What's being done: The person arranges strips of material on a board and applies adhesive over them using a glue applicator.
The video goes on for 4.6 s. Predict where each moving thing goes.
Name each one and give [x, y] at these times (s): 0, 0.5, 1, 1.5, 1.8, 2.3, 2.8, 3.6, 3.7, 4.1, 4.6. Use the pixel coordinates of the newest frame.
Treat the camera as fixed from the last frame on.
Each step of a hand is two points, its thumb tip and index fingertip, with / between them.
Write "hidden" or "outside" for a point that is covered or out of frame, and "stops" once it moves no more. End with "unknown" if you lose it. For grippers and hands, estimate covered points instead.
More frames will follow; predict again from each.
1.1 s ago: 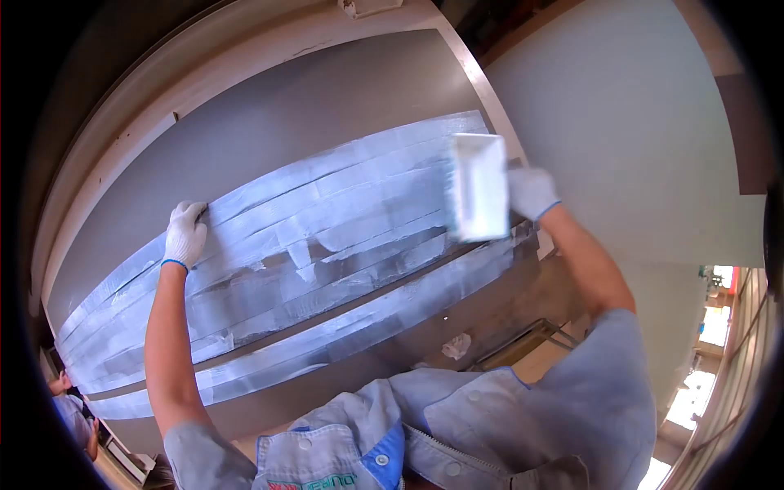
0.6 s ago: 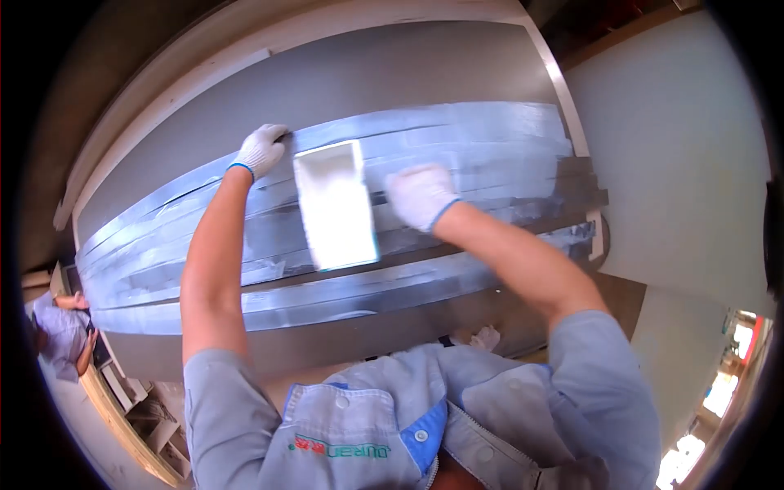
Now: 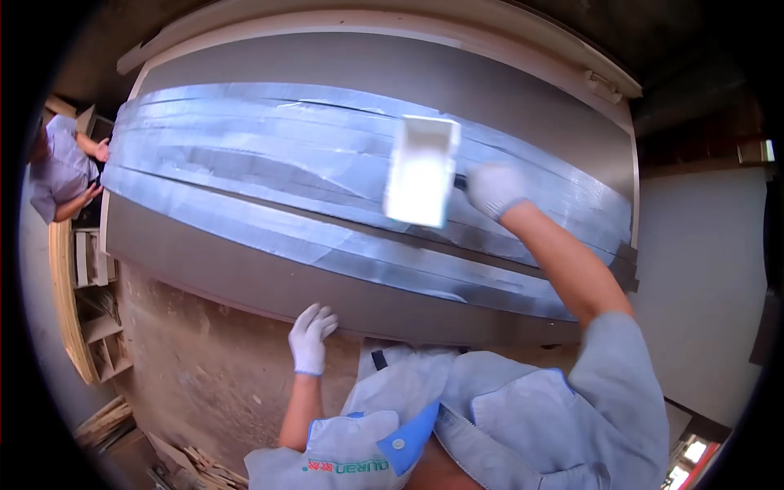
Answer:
white and teal glue applicator: [423, 171] [351, 175] [325, 191] [538, 253] [610, 282] [551, 287] [422, 277] [306, 242] [284, 231] [511, 274] [653, 319]
long gray laminate strip: [331, 245] [298, 238] [321, 246] [384, 260] stops
left hand: [318, 320]/[317, 306] [348, 291]/[345, 268] [349, 293]/[348, 269] [342, 288]/[341, 267] [340, 282]/[332, 267] [345, 280]/[336, 264] [323, 282]/[340, 268] [317, 302]/[342, 276] [312, 304]/[335, 277] [391, 301]/[401, 287] [400, 289]/[398, 283]
right hand: [477, 184]/[478, 186] [392, 196]/[399, 196] [387, 211]/[391, 211] [564, 267]/[565, 263] [622, 294]/[624, 293] [581, 296]/[585, 294] [468, 280]/[466, 276] [336, 253]/[365, 243] [312, 239]/[344, 233] [540, 288]/[548, 280] [663, 332]/[664, 329]

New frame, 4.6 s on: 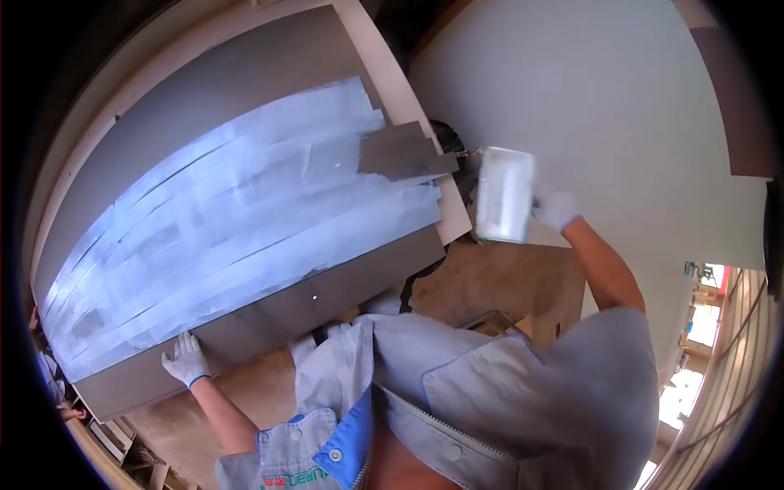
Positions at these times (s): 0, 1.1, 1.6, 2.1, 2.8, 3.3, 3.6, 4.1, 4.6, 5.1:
white and teal glue applicator: [505, 195] [526, 198] [385, 148] [366, 163] [268, 192] [452, 140] [278, 205] [555, 210] [520, 267] [488, 239]
left hand: [163, 351]/[177, 338] [431, 171]/[426, 156] [377, 274]/[384, 271] [359, 261]/[363, 251] [363, 264]/[366, 250] [365, 267]/[365, 252] [368, 269]/[364, 251] [371, 283]/[359, 262] [401, 409]/[400, 410] [460, 362]/[452, 359]
right hand: [532, 205]/[534, 198] [538, 213]/[542, 209] [436, 148]/[438, 140] [402, 156]/[403, 154] [329, 168]/[331, 167] [488, 157]/[489, 154] [342, 192]/[339, 193] [561, 230]/[562, 223] [522, 295]/[526, 291] [504, 261]/[507, 258]

